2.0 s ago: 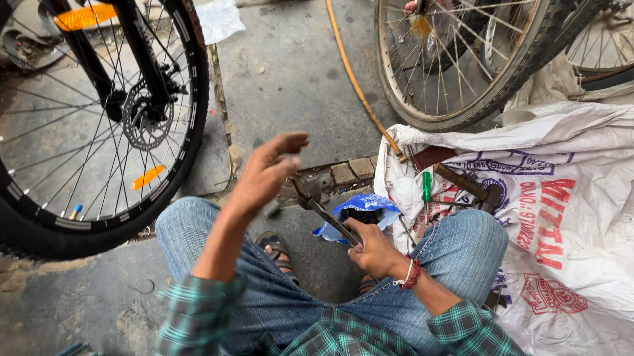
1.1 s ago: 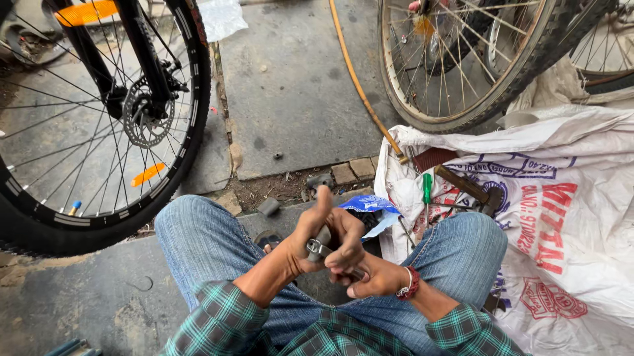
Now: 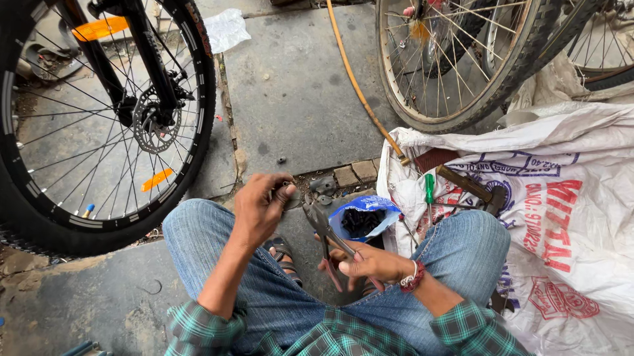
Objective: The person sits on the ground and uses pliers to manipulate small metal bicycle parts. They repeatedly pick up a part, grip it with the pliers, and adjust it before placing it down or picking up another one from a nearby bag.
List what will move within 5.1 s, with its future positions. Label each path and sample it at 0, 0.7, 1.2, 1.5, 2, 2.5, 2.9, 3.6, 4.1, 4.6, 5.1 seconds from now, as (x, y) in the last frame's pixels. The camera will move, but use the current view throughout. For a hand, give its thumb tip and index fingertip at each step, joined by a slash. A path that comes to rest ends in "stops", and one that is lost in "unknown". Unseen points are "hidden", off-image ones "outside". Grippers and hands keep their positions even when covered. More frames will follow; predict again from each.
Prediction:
pliers with reddish handles: (334, 242) (334, 237) (330, 239) (328, 232) (324, 230) (329, 230) (337, 234) (329, 243) (328, 240) (337, 237) (323, 233)
tube valve with dark rubber base: (285, 195) (302, 208) (299, 204) (295, 199) (298, 201) (307, 210) (316, 208) (310, 209) (309, 206) (308, 203) (308, 199)
left hand: (293, 190)/(288, 179) (301, 215)/(308, 196) (295, 209)/(298, 192) (290, 207)/(287, 182) (297, 212)/(295, 191) (310, 219)/(310, 202) (319, 216)/(318, 202) (328, 208)/(314, 193) (321, 207)/(312, 191) (314, 198)/(303, 190) (307, 192)/(300, 185)
right hand: (344, 271)/(325, 243) (344, 264)/(330, 240) (338, 268)/(329, 243) (336, 266)/(329, 240) (333, 262)/(329, 228) (335, 259)/(333, 235) (343, 264)/(338, 235) (326, 273)/(323, 257) (331, 260)/(332, 249) (344, 262)/(338, 252) (329, 261)/(325, 250)

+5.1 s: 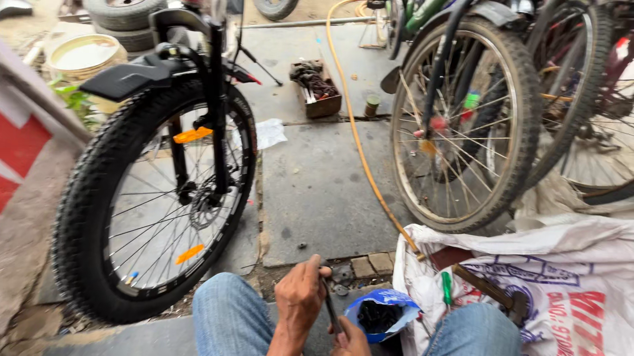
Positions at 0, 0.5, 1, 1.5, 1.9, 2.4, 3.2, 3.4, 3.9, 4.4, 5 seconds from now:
pliers with reddish handles: (332, 311) (324, 311) (325, 311) (369, 284) (333, 314) (325, 322) (330, 311) (331, 311) (341, 301) (354, 298) (359, 302)
tube valve with dark rubber base: (321, 274) (305, 275) (303, 282) (294, 271) (285, 266) (277, 272) (285, 268) (287, 267) (293, 265) (277, 267) (286, 259)
left hand: (323, 266)/(317, 258) (301, 255)/(299, 264) (299, 254)/(309, 271) (283, 250)/(296, 262) (288, 248)/(286, 252) (279, 258)/(284, 257) (283, 263)/(284, 265) (293, 256)/(293, 259) (298, 260)/(300, 256) (275, 252)/(287, 250) (296, 260)/(294, 253)
right hand: (337, 344)/(334, 331) (336, 343)/(335, 327) (346, 333)/(344, 311) (357, 304)/(361, 292) outside/(324, 338) outside/(321, 325) outside/(334, 319) outside/(333, 319) (352, 347)/(341, 306) (345, 336)/(341, 303) (359, 346)/(346, 299)

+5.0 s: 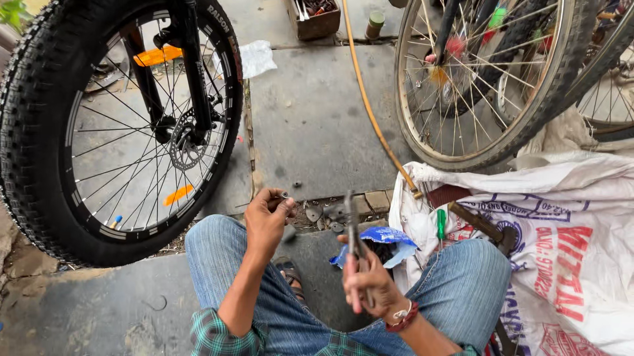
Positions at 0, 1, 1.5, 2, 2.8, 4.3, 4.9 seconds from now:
pliers with reddish handles: (355, 242) (381, 229) (340, 249) (336, 240) (343, 250) (353, 254) (348, 247)
tube valve with dark rubber base: (278, 201) (284, 197) (286, 196) (313, 212) (317, 231) (323, 256) (294, 218)
left hand: (289, 202)/(286, 195) (287, 196)/(288, 203) (283, 197)/(289, 184) (311, 219)/(313, 213) (320, 233)/(314, 225) (337, 261)/(331, 249) (296, 222)/(301, 221)
right hand: (354, 284)/(341, 240) (392, 255)/(364, 221) (333, 285)/(328, 237) (337, 280)/(326, 227) (333, 276)/(318, 244) (362, 255)/(361, 241) (336, 266)/(325, 258)

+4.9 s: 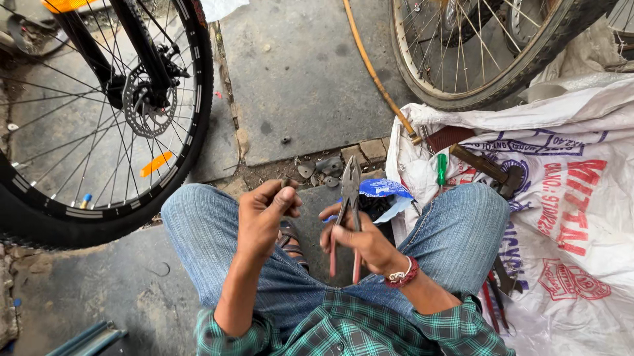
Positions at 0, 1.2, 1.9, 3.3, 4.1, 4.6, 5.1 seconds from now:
pliers with reddish handles: (348, 213) (335, 205) (330, 196) (321, 201) (324, 237) (327, 204) (324, 206)
tube valve with dark rubber base: (286, 186) (305, 209) (296, 197) (292, 206) (287, 199) (285, 204) (292, 207)
left hand: (289, 190)/(295, 188) (311, 219)/(317, 221) (303, 198)/(301, 192) (301, 211)/(295, 202) (287, 202)/(285, 197) (291, 208)/(283, 200) (290, 215)/(286, 208)
right hand: (335, 233)/(324, 225) (349, 203)/(343, 174) (336, 211)/(341, 195) (322, 226)/(315, 191) (317, 256)/(315, 255) (326, 222)/(323, 192) (333, 218)/(327, 184)

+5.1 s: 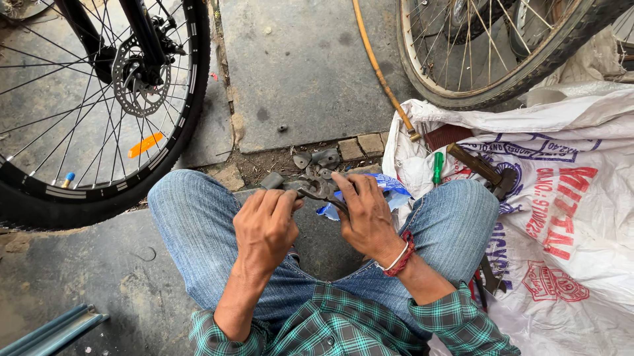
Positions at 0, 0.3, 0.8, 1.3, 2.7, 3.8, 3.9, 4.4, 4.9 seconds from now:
pliers with reddish handles: (331, 195) (336, 201) (401, 173) (478, 181) (549, 259) (376, 183) (365, 185) (342, 193) (340, 196)
tube valve with dark rubber base: (299, 194) (307, 196) (287, 196) (323, 179) hidden hidden hidden hidden hidden
tube valve with dark rubber base: hidden hidden hidden hidden hidden (330, 147) (329, 149) (320, 159) (318, 162)
left hand: (298, 201)/(294, 194) (305, 203)/(300, 199) (288, 185)/(298, 196) (337, 177)/(327, 175) (376, 210)/(374, 211) (316, 145)/(309, 138) (312, 145)/(306, 137) (308, 155)/(303, 145) (303, 158)/(298, 150)
right hand: (339, 208)/(336, 173) (339, 210)/(337, 201) (389, 174)/(385, 167) (478, 177)/(470, 168) (569, 257)/(549, 240) (369, 222)/(368, 188) (361, 224)/(362, 179) (350, 224)/(342, 179) (348, 225)/(340, 183)

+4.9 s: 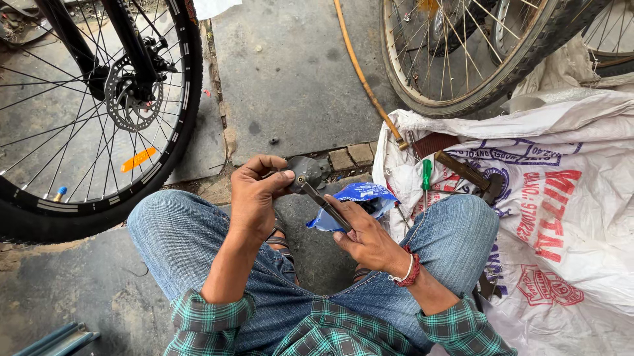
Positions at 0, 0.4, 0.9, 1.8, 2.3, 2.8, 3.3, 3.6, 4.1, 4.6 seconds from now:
pliers with reddish handles: (328, 208) (330, 208) (325, 211) (327, 205) (326, 213) (321, 220) (325, 264) stops
tube valve with dark rubber base: (304, 175) (308, 178) (312, 175) (310, 180) (308, 193) (299, 210) (289, 230) (287, 236) (287, 240) (288, 243)
left hand: (289, 172)/(283, 164) (292, 177)/(287, 172) (312, 183)/(306, 164) (287, 162)/(310, 175) (297, 168)/(309, 184) (343, 171)/(327, 152) (272, 177)/(323, 240) (269, 184)/(324, 239) (272, 197)/(324, 245) (257, 196)/(322, 247)
right hand: (336, 237)/(328, 195) (332, 230)/(332, 206) (333, 243)/(332, 229) (341, 222)/(342, 204) (339, 229)/(340, 211) (335, 242)/(334, 222) (331, 290)/(317, 273) (332, 290)/(315, 276) (333, 295)/(321, 280) (333, 297)/(322, 285)

